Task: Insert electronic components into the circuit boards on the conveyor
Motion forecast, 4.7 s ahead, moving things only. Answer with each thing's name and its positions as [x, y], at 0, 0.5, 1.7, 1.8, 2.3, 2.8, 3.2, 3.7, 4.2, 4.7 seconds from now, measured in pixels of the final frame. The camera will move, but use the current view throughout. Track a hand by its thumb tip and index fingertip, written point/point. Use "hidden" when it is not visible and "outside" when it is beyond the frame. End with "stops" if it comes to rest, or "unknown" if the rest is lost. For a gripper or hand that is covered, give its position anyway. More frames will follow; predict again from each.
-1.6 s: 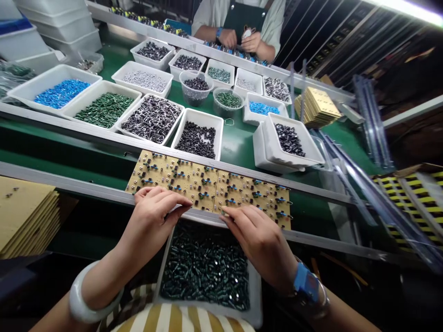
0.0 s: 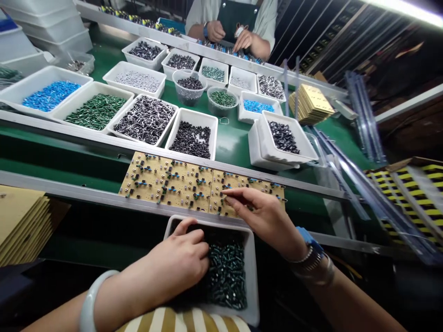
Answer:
left hand: [206, 261]/[201, 264] [206, 251]/[210, 254] [183, 193]/[186, 195] [185, 189]/[187, 191] [185, 191]/[190, 191] [209, 259]/[199, 267] [207, 233]/[217, 233] [187, 187]/[192, 180] [190, 173]/[193, 175] [197, 191]/[206, 185]
right hand: [229, 200]/[222, 193] [228, 198]/[224, 194] [195, 266]/[204, 259] [194, 271]/[204, 267] [207, 245]/[198, 240] [229, 185]/[225, 181] [226, 185]/[224, 184] [197, 260]/[203, 252] [198, 253]/[196, 252] [227, 236]/[222, 231]

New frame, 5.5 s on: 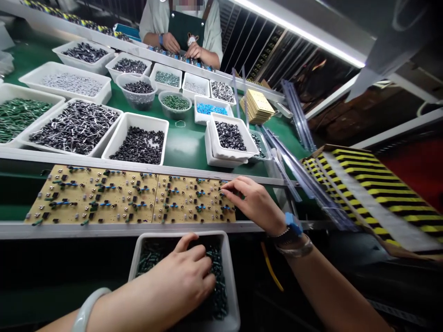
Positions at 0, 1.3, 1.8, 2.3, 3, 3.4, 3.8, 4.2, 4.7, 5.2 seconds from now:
left hand: [204, 288]/[201, 289] [207, 246]/[212, 244] [192, 204]/[197, 200] [194, 186]/[194, 188] [201, 221]/[208, 210] [191, 275]/[188, 286] [195, 266]/[201, 267] [190, 221]/[194, 222] [193, 203]/[193, 205] [190, 202]/[190, 201]
right hand: [225, 191]/[224, 192] [222, 192]/[222, 192] [209, 220]/[206, 209] [178, 285]/[187, 277] [217, 225]/[210, 220] [226, 205]/[223, 204] [224, 207]/[222, 207] [209, 242]/[209, 233] [182, 280]/[192, 279] [185, 273]/[179, 267]

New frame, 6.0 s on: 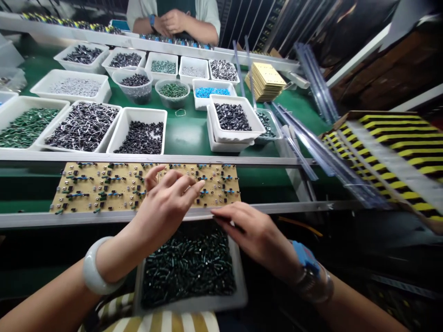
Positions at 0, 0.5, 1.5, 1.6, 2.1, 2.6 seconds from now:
left hand: [196, 198]/[204, 191] [198, 249]/[194, 258] [187, 214]/[197, 209] [188, 209]/[194, 203] [190, 201]/[193, 205] [193, 204]/[193, 203]
right hand: [220, 223]/[211, 215] [233, 206]/[226, 204] [192, 252]/[197, 255] stops

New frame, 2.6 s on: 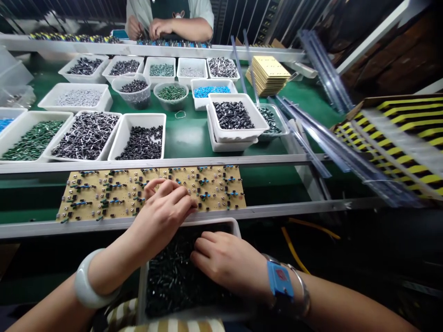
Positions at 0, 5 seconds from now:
white tray of large black capacitors: [235, 115] [218, 254]
white tray of small black capacitors: [230, 140] [104, 273]
left hand: [194, 208]/[195, 207] [42, 265]/[59, 249]
right hand: [196, 260]/[202, 263] [220, 230]/[224, 237]

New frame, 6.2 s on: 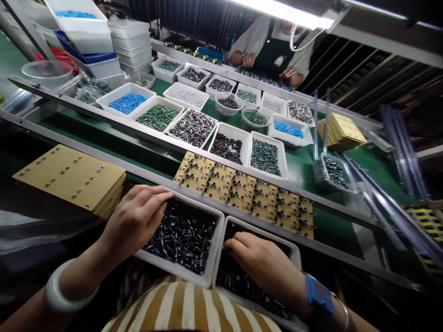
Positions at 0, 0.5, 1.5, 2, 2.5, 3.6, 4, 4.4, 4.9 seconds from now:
left hand: [165, 203]/[175, 194] [189, 231]/[183, 233] [173, 187]/[183, 181] [163, 178]/[172, 172] [168, 178]/[171, 174] [175, 168]/[179, 169] [174, 166]/[181, 169] [175, 169]/[184, 168] [188, 237]/[184, 237]
right hand: [234, 250]/[228, 251] [237, 234]/[238, 227] [192, 176]/[185, 175] [189, 173]/[183, 175] [192, 172]/[187, 178] [242, 263]/[238, 262] [236, 235]/[238, 245] [228, 254]/[227, 251] [232, 235]/[235, 235]

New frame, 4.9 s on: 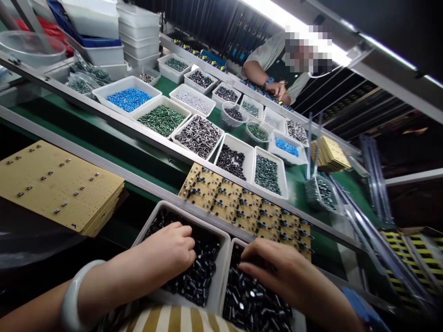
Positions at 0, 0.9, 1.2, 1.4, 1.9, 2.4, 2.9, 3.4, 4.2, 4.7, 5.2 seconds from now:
left hand: [187, 260]/[184, 261] [196, 229]/[198, 231] [180, 201]/[183, 201] [173, 189]/[185, 181] [177, 188]/[181, 181] [185, 176]/[189, 173] [188, 169]/[191, 171] [191, 171]/[194, 173] [197, 220]/[196, 214] [196, 233]/[198, 233] [188, 254]/[182, 257]
right hand: [241, 265]/[243, 264] [199, 179]/[194, 177] [199, 181]/[193, 181] [200, 180]/[191, 180] [200, 179]/[193, 181] [214, 187]/[200, 182] [237, 292]/[239, 288] [241, 267]/[232, 269] [228, 204]/[223, 191] [203, 172]/[205, 170] [200, 167]/[202, 170]

